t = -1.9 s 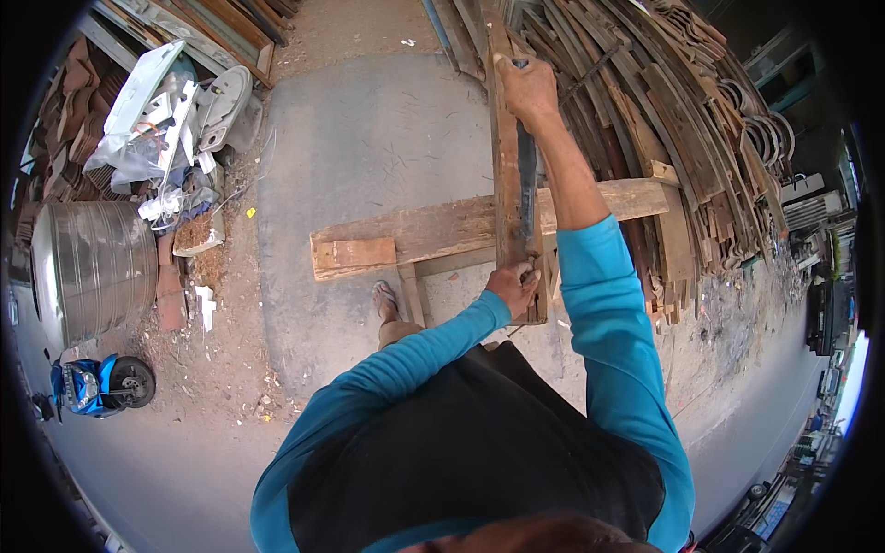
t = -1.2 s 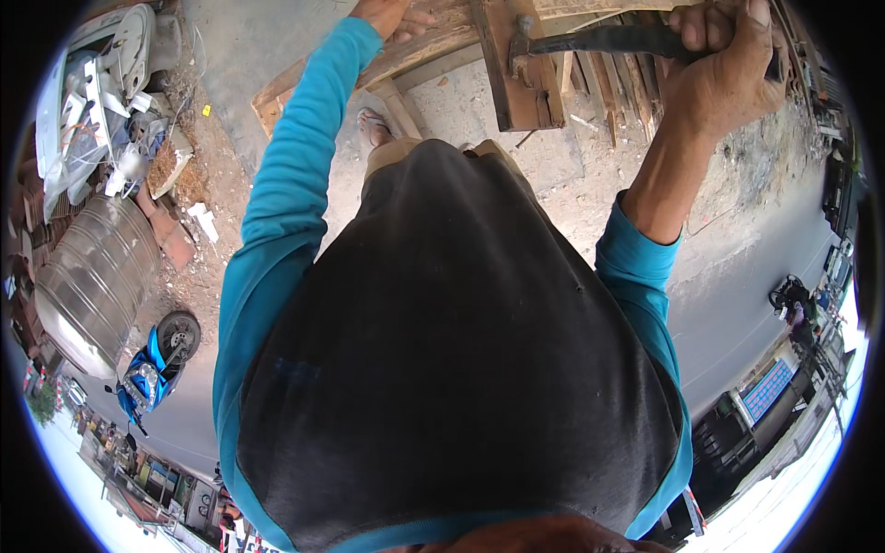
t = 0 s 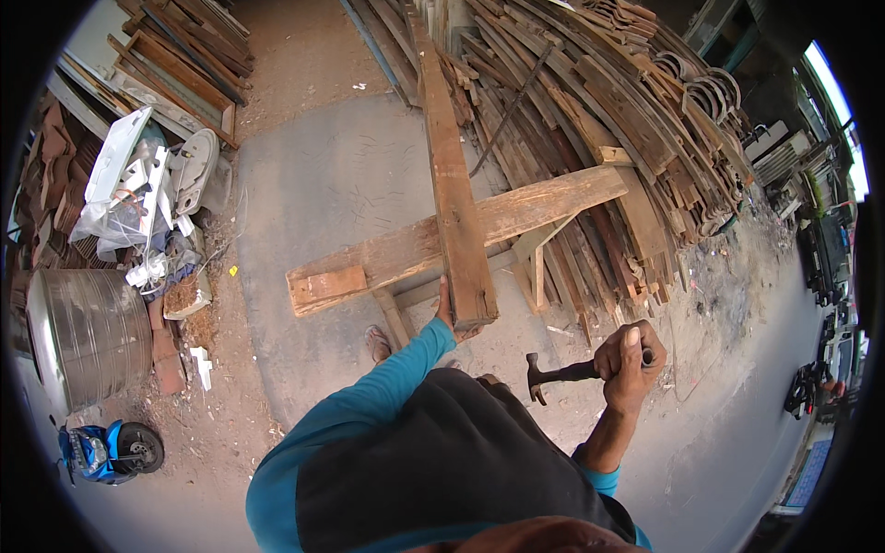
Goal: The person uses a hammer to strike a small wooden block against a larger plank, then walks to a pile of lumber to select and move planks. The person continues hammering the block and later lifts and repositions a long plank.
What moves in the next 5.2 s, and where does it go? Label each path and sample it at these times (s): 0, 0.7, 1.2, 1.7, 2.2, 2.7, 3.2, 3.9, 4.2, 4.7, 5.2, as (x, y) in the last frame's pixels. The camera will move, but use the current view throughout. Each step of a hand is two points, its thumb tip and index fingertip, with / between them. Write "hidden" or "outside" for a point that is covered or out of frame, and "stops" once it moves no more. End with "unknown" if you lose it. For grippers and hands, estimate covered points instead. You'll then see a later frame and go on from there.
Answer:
claw hammer: (570, 372) (533, 322) (459, 251) (468, 239) (442, 164) (329, 124) (307, 72) (357, 25) (367, 43) (405, 11) outside
long wooden beam: (434, 90) (425, 65) stops
left hand: (438, 280)/(477, 290) (416, 302)/(431, 316) (305, 347)/(312, 355) (241, 388)/(246, 395) (249, 235)/(251, 238) (213, 251)/(212, 255) (273, 124)/(271, 128) (363, 41)/(363, 44) (373, 35)/(375, 37) (407, 8)/(410, 16) (364, 37)/(363, 40)
right hand: (637, 330)/(620, 349) (509, 260)/(519, 284) (483, 192)/(477, 211) (479, 144)/(477, 173) (394, 117)/(402, 140) (312, 101)/(315, 111) (315, 46)/(313, 55) (336, 5)/(342, 7) (371, 1)/(379, 7) (396, 7)/(401, 13) outside

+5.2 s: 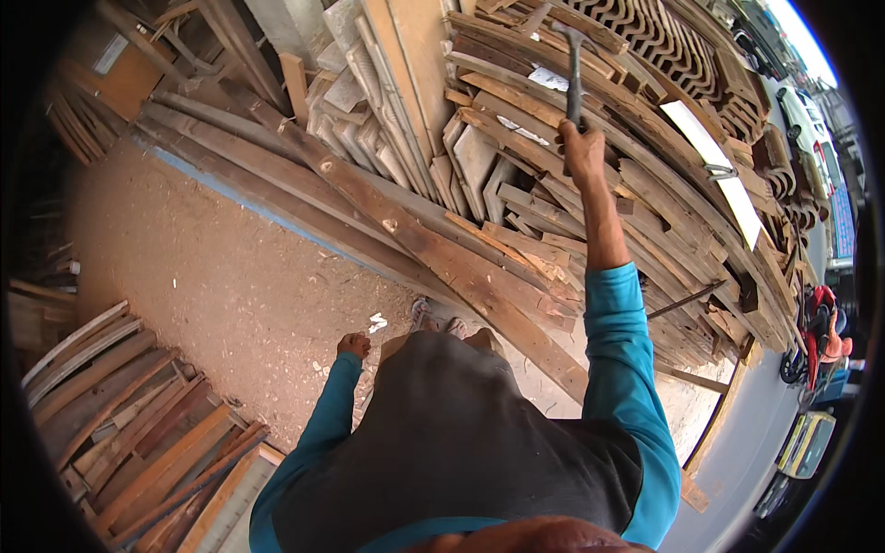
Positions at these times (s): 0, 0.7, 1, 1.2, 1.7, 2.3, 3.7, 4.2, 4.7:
claw hammer: (574, 90) (582, 69) stops
long wooden beam: (463, 276) (463, 276) (463, 276) (463, 276) (463, 276) (463, 276) (356, 250) (348, 284) (369, 263)
left hand: (363, 332)/(363, 334) (336, 354)/(341, 362) (297, 277)/(298, 280) (268, 277)/(267, 282) (267, 265)/(269, 267) (270, 252)/(274, 256) (296, 208)/(309, 201) (285, 228)/(296, 221) (302, 233)/(311, 247)
right hand: (564, 123)/(564, 128) (480, 194)/(486, 200) (415, 238)/(424, 244) (378, 237)/(390, 247) (395, 240)/(403, 250) (393, 185)/(410, 194) (335, 198)/(348, 218) (332, 219)/(342, 243) (377, 219)/(389, 241)

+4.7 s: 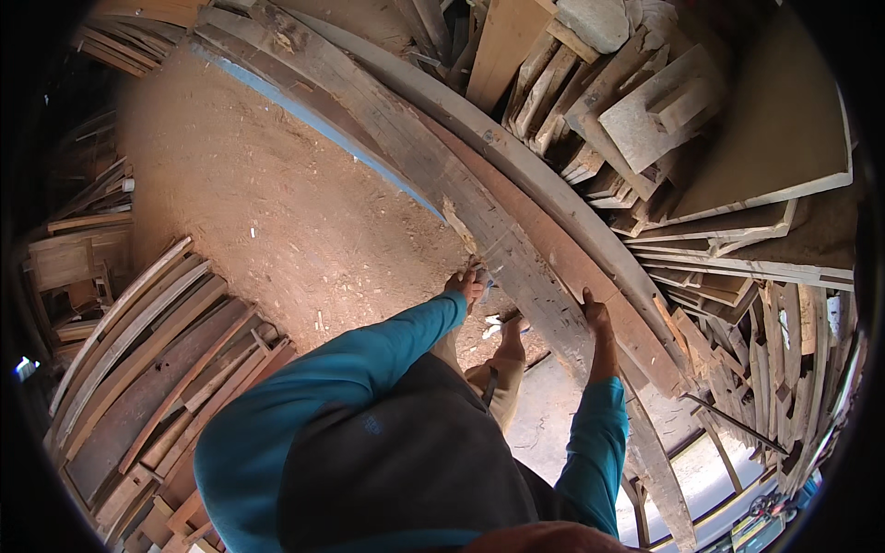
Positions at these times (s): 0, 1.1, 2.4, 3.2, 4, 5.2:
claw hammer: (853, 339) (853, 339) (853, 339) hidden (798, 475) outside
long wooden beam: (532, 283) outside stops
left hand: (472, 266)/(479, 279) (485, 299)/(477, 299) (689, 473)/(689, 468) (844, 255)/(841, 231) (775, 475)/(773, 463) outside
right hand: (586, 288)/(585, 308) (508, 464)/(499, 460) (549, 501)/(542, 497) (602, 519)/(595, 517) (619, 521)/(614, 517) outside

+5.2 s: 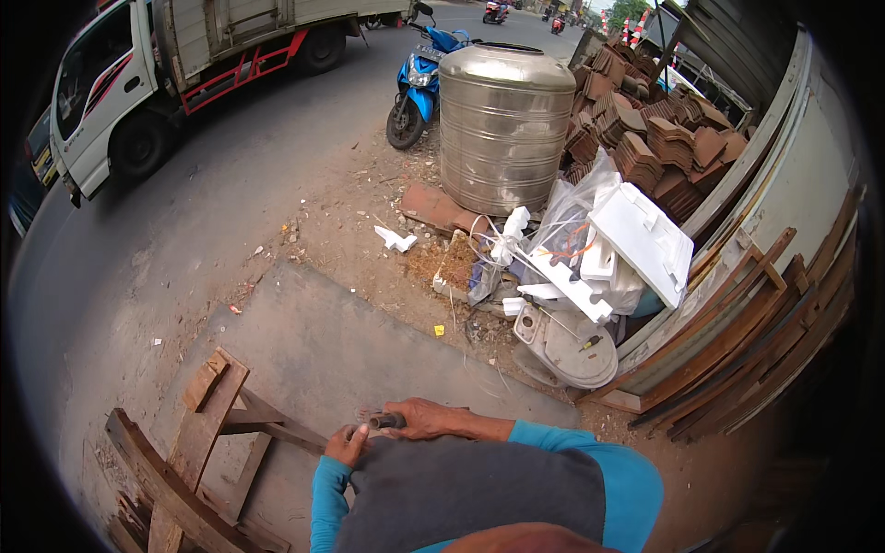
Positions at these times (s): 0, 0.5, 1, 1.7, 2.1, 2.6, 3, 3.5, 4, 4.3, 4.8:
claw hammer: (376, 422) (298, 282) (250, 232) (163, 292) (159, 298) (173, 337) (192, 357) (188, 346) (184, 345) (194, 351) (158, 351)
small wooden block: (205, 383) (205, 383) (205, 383) (205, 381) (237, 404) (274, 389) (273, 383) (272, 372) (274, 378) (274, 378) (251, 416)
left hand: (364, 423)/(365, 428) (287, 287)/(292, 289) (239, 260)/(231, 273) (198, 386)/(207, 429) (236, 425)/(274, 446) (297, 385)/(309, 386) (285, 374)/(301, 380) (293, 364)/(304, 371) (299, 374)/(308, 380) (300, 377)/(307, 382) (274, 425)/(286, 430)
right hand: (390, 432)/(389, 417) (328, 296)/(302, 285) (271, 245)/(281, 243) (187, 290)/(192, 289) (179, 291)/(181, 287) (188, 327)/(186, 330) (197, 348)/(192, 352) (192, 344)/(187, 352) (193, 350)/(186, 356) (197, 353)/(191, 353) (169, 348)/(163, 344)

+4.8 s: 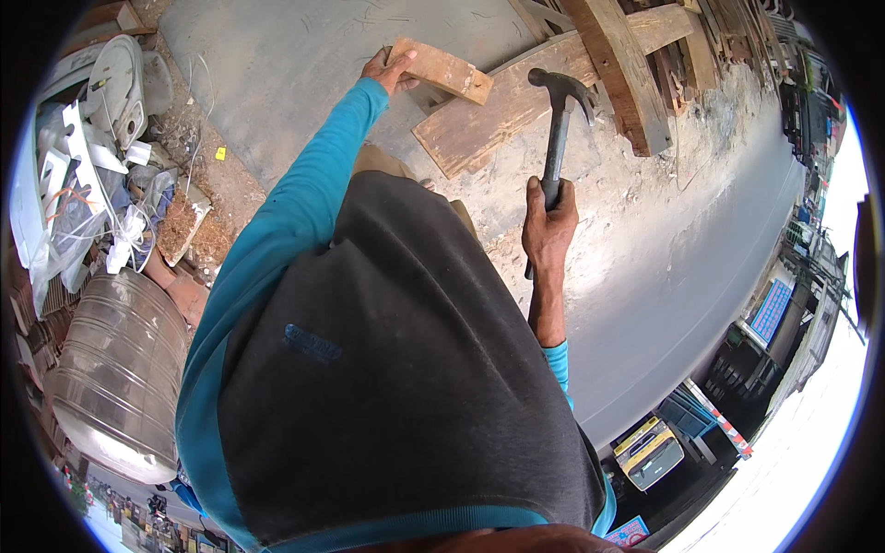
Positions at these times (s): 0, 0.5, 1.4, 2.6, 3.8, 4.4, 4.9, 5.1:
claw hammer: (555, 155) (561, 124) (546, 108) (507, 121) (524, 129) (524, 129) (534, 123) (527, 121)
small wooden block: (441, 71) (489, 43) (491, 37) (487, 39) (488, 17) (472, 58) (486, 59) (490, 58)
left hand: (414, 53)/(406, 50) (476, 20)/(470, 21) (480, 21)/(470, 23) (474, 21)/(465, 23) outside/(491, 15) (489, 77)/(488, 71) (463, 82)/(468, 74) (465, 82)/(471, 73)
right hand: (534, 180)/(543, 193) (534, 137)/(539, 154) (517, 120)/(522, 136) (494, 135)/(496, 150) (499, 135)/(492, 152) (505, 129)/(501, 148) (512, 129)/(513, 149) (509, 127)/(511, 147)

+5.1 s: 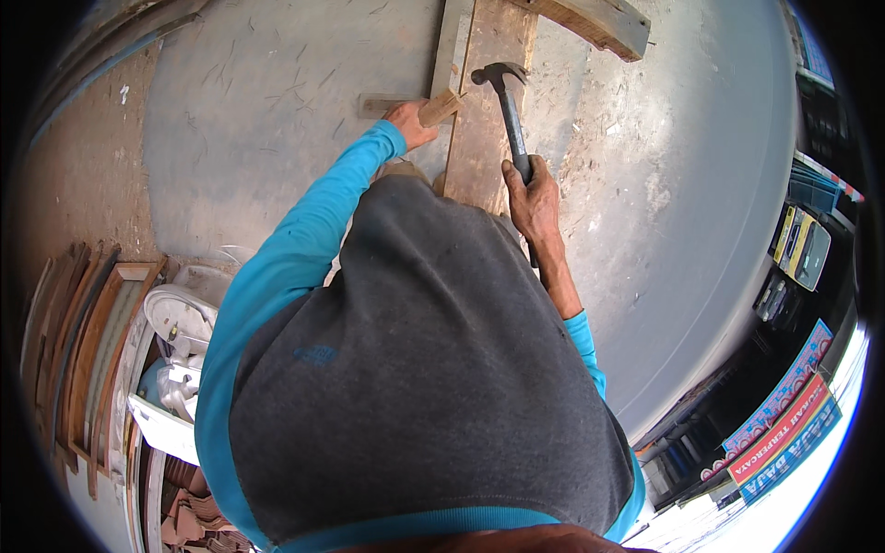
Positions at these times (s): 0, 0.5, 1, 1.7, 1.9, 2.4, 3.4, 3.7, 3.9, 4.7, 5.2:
claw hammer: (516, 141) (536, 130) (528, 137) (550, 149) (621, 168) (612, 140) (598, 112) (591, 121) (584, 139) stops
small wooden block: (437, 109) (437, 108) (436, 108) (407, 91) (445, 71) (425, 104) (435, 124) (445, 121) (442, 133) (428, 129) (417, 125)
left hand: (437, 129)/(432, 110) (434, 126)/(431, 108) (431, 127)/(431, 110) (422, 75)/(407, 60) (442, 63)/(428, 47) (399, 123)/(397, 104) (438, 142)/(432, 112) (446, 136)/(447, 108) (454, 143)/(453, 114) (437, 142)/(437, 116) (435, 138)/(434, 113)
right hand: (508, 166)/(522, 172) (524, 153)/(533, 167) (515, 158)/(523, 172) (556, 157)/(543, 128) (630, 186)/(606, 140) (630, 136)/(629, 127) (688, 81)/(673, 88) (673, 82)/(660, 94) (648, 80)/(639, 102) (654, 77)/(641, 91) (631, 64)/(610, 89)

